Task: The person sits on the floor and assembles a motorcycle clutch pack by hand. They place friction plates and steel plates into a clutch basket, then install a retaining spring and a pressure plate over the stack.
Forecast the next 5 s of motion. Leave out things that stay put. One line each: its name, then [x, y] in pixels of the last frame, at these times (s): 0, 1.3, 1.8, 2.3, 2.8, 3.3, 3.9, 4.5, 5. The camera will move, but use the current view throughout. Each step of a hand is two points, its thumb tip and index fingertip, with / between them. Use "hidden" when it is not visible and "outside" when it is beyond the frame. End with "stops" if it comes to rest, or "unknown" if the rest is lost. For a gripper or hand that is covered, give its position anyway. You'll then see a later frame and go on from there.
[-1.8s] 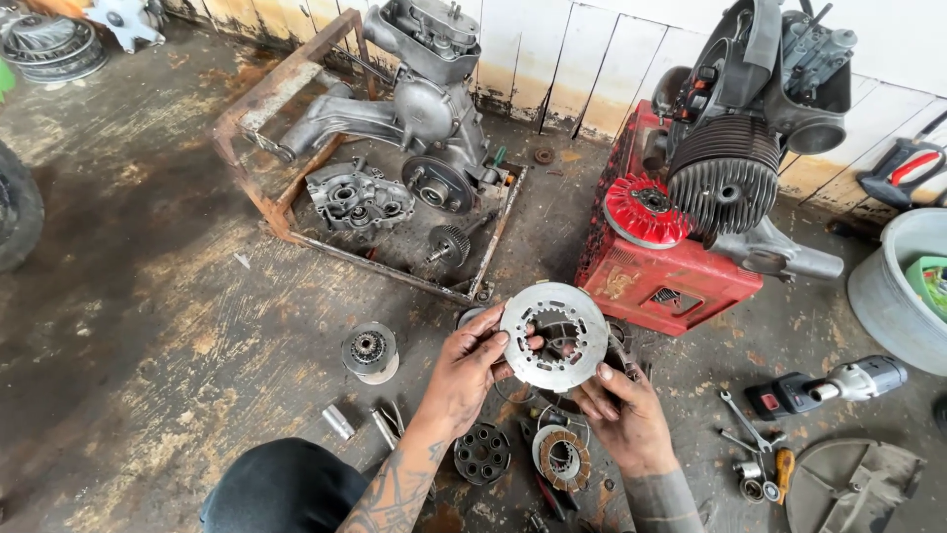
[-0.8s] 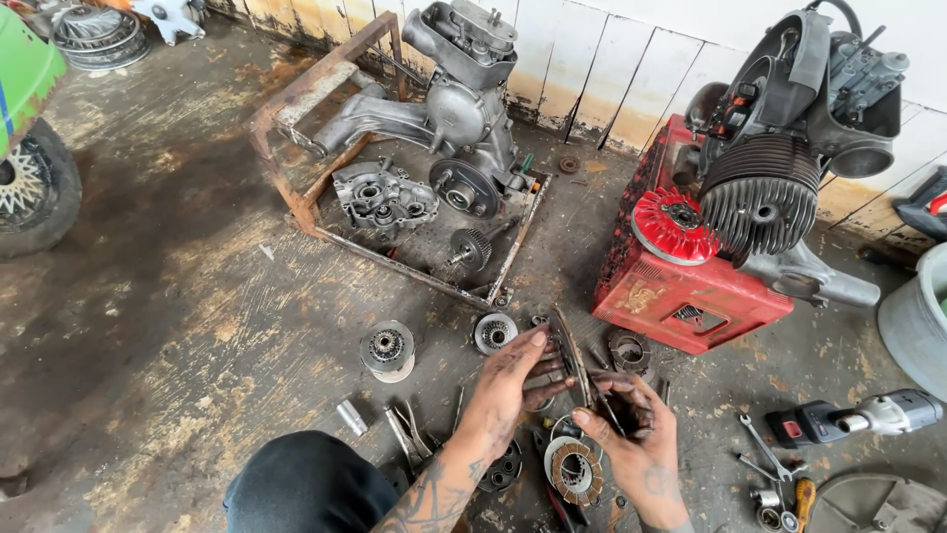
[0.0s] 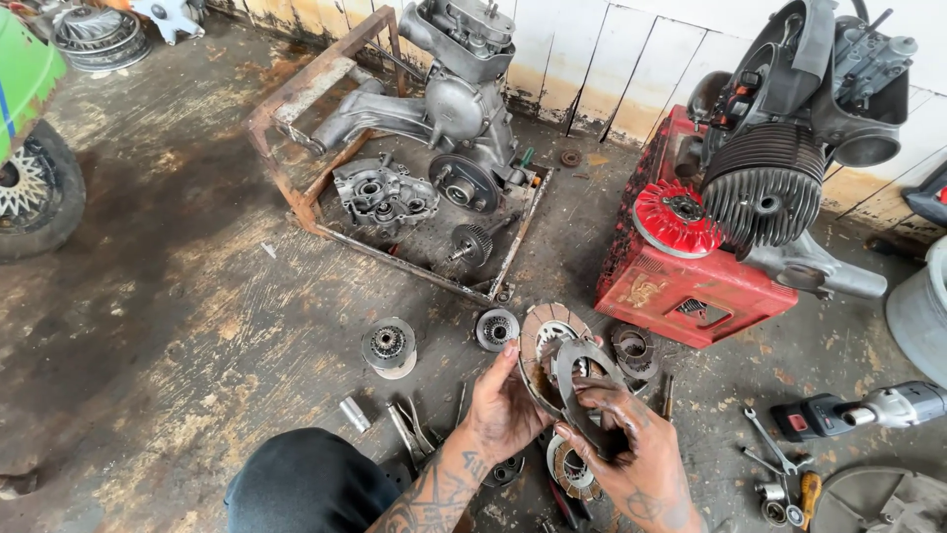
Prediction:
brown friction plate with silver back and toothed centre: [556, 357] [549, 363] [551, 360] [541, 356] [555, 373] [521, 320] [495, 300] [497, 307] [491, 307]
dark steel clutch ring plate: [592, 400] [586, 406] [587, 404] [665, 375] [694, 364] [697, 336] [598, 443] [586, 446] [615, 417]
left hand: [517, 343]/[556, 344] [502, 346]/[552, 343] [504, 345]/[548, 341] [477, 331]/[548, 312] [505, 339]/[564, 332] [465, 304]/[526, 285] [449, 287]/[502, 273] [450, 292]/[503, 282] [449, 291]/[493, 278]
right hand: [560, 437]/[580, 407] [578, 462]/[582, 425] [580, 457]/[585, 422] [720, 396]/[701, 378] [743, 370]/[718, 359] [687, 372]/[693, 348] [625, 460]/[622, 460] [616, 469]/[610, 465] [641, 430]/[635, 427]

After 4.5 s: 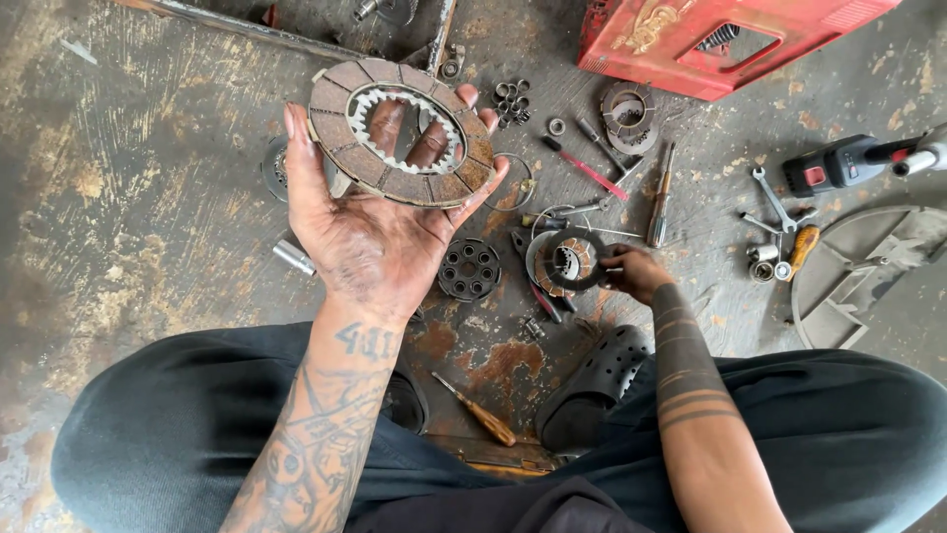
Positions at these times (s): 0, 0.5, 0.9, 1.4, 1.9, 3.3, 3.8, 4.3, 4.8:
brown friction plate with silver back and toothed centre: [401, 132] [390, 132] [362, 134] [329, 146] [372, 148] [450, 210] [471, 193] [470, 198] [529, 250]
dark steel clutch ring plate: [574, 258] [603, 227] [490, 252] [481, 267] [474, 274] stops
orange friction plate and silver plate stack: [559, 264] [559, 264] [559, 264] [559, 264] [565, 262] [563, 256] [581, 249] [612, 223] [632, 240]
left hand: [283, 127]/[408, 70] [279, 126]/[385, 64] [243, 132]/[367, 77] [213, 153]/[313, 99] [270, 142]/[367, 93] [351, 193]/[442, 130] [365, 165]/[476, 121] [366, 179]/[472, 118] [454, 234]/[522, 202]
right hand: [606, 259]/[598, 253] [637, 218]/[630, 214] [523, 262]/[518, 252] [511, 278]/[511, 267] [535, 262]/[538, 254] [579, 259]/[597, 255] [598, 252]/[611, 237] [635, 240]/[650, 218] [678, 243]/[697, 189]

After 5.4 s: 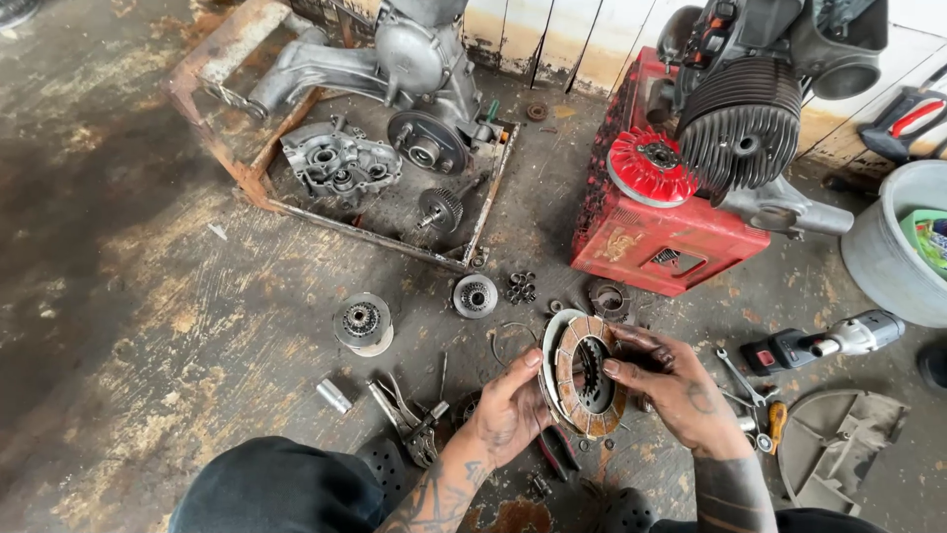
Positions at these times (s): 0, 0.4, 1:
orange friction plate and silver plate stack: [587, 375] [614, 388] [608, 397]
left hand: [536, 360]/[561, 352] [548, 362]/[582, 364] [544, 372]/[580, 353]
right hand: [611, 370]/[604, 335] [631, 379]/[628, 344] [610, 382]/[606, 346]

